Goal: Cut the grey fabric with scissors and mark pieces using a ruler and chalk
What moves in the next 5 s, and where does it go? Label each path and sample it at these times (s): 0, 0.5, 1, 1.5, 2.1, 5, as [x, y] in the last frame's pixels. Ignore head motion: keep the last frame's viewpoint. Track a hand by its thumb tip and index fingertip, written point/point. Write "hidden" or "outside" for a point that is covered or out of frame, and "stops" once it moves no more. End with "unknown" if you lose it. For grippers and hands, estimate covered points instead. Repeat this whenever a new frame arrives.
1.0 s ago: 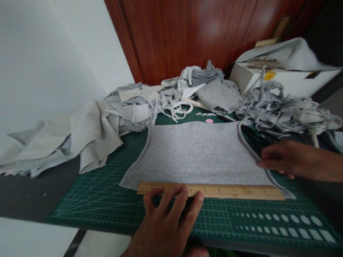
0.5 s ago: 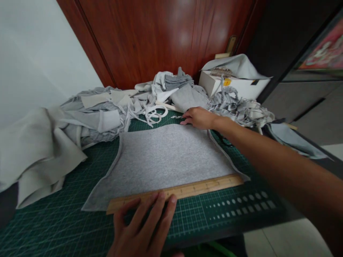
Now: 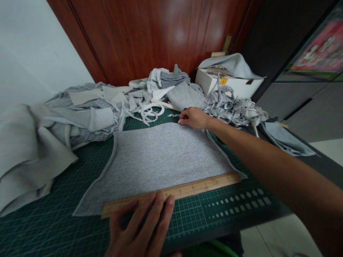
wooden ruler: [182, 191] [179, 195] [179, 199] [179, 198] [178, 197] [180, 192]
pink tailor's chalk: [181, 121] [147, 182] [140, 189] [142, 191] [160, 187] [225, 158]
left hand: [173, 245]/[172, 207] [179, 253]/[171, 207] [178, 249]/[170, 208] [179, 253]/[170, 208] [177, 253]/[170, 206] [174, 243]/[171, 204]
right hand: [181, 120]/[181, 122] [147, 185]/[150, 188] [143, 189]/[141, 194] [145, 194]/[145, 198] [161, 190]/[167, 197] [220, 162]/[217, 163]

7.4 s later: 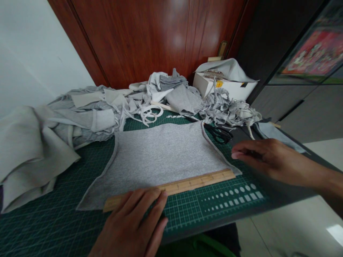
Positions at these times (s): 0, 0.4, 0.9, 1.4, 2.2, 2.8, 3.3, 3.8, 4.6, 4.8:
wooden ruler: [178, 187] [177, 187] [171, 172] [147, 137] [135, 167] [131, 175] [176, 145] [172, 150] [175, 150] [175, 150]
pink tailor's chalk: [236, 154] [227, 154] [235, 136] [228, 151] [218, 173] [207, 167] [197, 161] hidden hidden hidden
grey fabric panel: [163, 156] [163, 156] [163, 156] [163, 156] [164, 173] [163, 182] [165, 179] stops
left hand: [162, 216]/[169, 197] [154, 195]/[162, 186] [151, 178]/[150, 185] [128, 152]/[130, 150] [106, 178]/[125, 166] [96, 187]/[122, 174] [156, 152]/[167, 147] [166, 156]/[170, 145] [148, 141]/[143, 145] [148, 139]/[141, 145]
right hand: [235, 157]/[234, 160] [225, 156]/[229, 159] [232, 139]/[235, 137] unknown

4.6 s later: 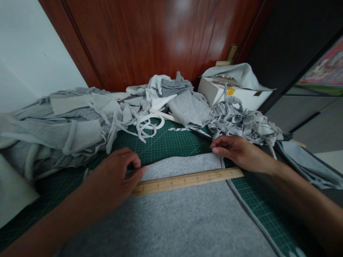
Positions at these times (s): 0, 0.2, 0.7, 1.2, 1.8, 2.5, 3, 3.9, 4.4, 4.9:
wooden ruler: [183, 181] [183, 181] [183, 181] [183, 181] [183, 185] [182, 180] [171, 173] stops
grey fabric panel: [166, 218] [165, 218] [166, 221] [167, 225] [167, 216] stops
left hand: [145, 167]/[138, 171] [145, 165]/[135, 172] [146, 167]/[128, 183] [142, 169]/[142, 162] [166, 192]/[180, 181] [163, 199]/[187, 188] [160, 202]/[181, 185] [171, 200]/[179, 184] [167, 199]/[179, 184] [165, 198]/[178, 183]
right hand: [212, 151]/[213, 153] [213, 152]/[210, 150] [209, 154]/[214, 158] [211, 156]/[215, 157] [213, 155]/[213, 151] [195, 181]/[196, 184] [188, 174]/[183, 168] [191, 180]/[183, 166] [190, 179]/[184, 166] [193, 171]/[188, 160]

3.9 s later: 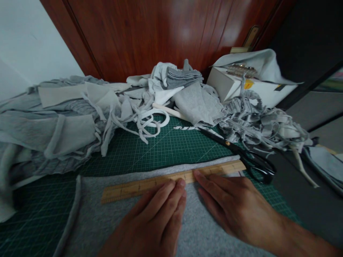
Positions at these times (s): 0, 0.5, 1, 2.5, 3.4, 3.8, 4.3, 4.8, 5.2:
left hand: [180, 220]/[189, 197] [174, 218]/[188, 197] [172, 215]/[187, 195] [169, 217]/[177, 194] [145, 187]/[145, 188] [147, 185]/[149, 181] [145, 183]/[150, 180] [174, 221]/[178, 196] [172, 226]/[177, 196]
right hand: [204, 194]/[194, 175] [203, 194]/[194, 175] [207, 183]/[199, 168] [209, 179]/[202, 172] [209, 181]/[203, 174] [207, 180]/[203, 176] [207, 179]/[203, 174] stops

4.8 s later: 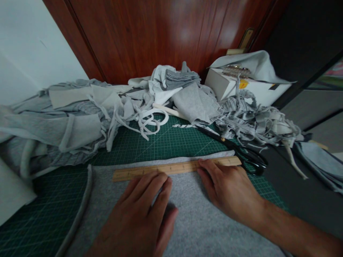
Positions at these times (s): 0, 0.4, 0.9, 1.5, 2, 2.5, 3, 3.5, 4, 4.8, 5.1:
pink tailor's chalk: hidden hidden hidden hidden [199, 169] [154, 156] [155, 159] [143, 165] [145, 166] [165, 163] [185, 160]
left hand: [170, 205]/[174, 185] [169, 211]/[173, 185] [170, 211]/[174, 184] [172, 213]/[175, 179] [188, 227]/[177, 180] [190, 229]/[178, 180] [192, 228]/[177, 188] [193, 229]/[175, 198] [192, 229]/[176, 195] [191, 228]/[178, 188] [191, 227]/[177, 186]
right hand: [200, 171]/[197, 167] [200, 170]/[197, 167] [201, 170]/[198, 166] [200, 171]/[197, 167] [200, 170]/[193, 175] [142, 166]/[157, 158] [152, 161]/[156, 163] [144, 165]/[146, 168] [150, 165]/[152, 170] [167, 164]/[170, 170] [185, 161]/[189, 166]

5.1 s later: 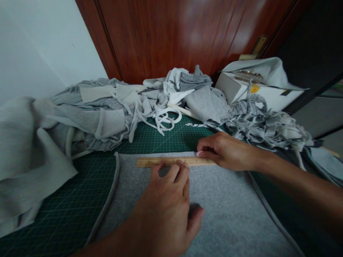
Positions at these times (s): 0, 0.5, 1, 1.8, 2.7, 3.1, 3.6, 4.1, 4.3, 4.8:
pink tailor's chalk: [199, 153] [216, 153] [235, 147] [202, 154] [165, 153] [200, 153] [227, 153] [230, 152] [236, 153] [240, 153]
left hand: [206, 208]/[191, 175] [203, 206]/[191, 172] [203, 203]/[193, 171] [199, 206]/[190, 172] [201, 205]/[190, 178] stops
right hand: [199, 154]/[202, 159] [214, 153]/[217, 160] [234, 146]/[234, 150] [202, 153]/[201, 158] [168, 154]/[167, 159] [200, 152]/[200, 159] [230, 152]/[229, 158] [232, 151]/[233, 157] [236, 152]/[236, 158] [238, 151]/[239, 158]

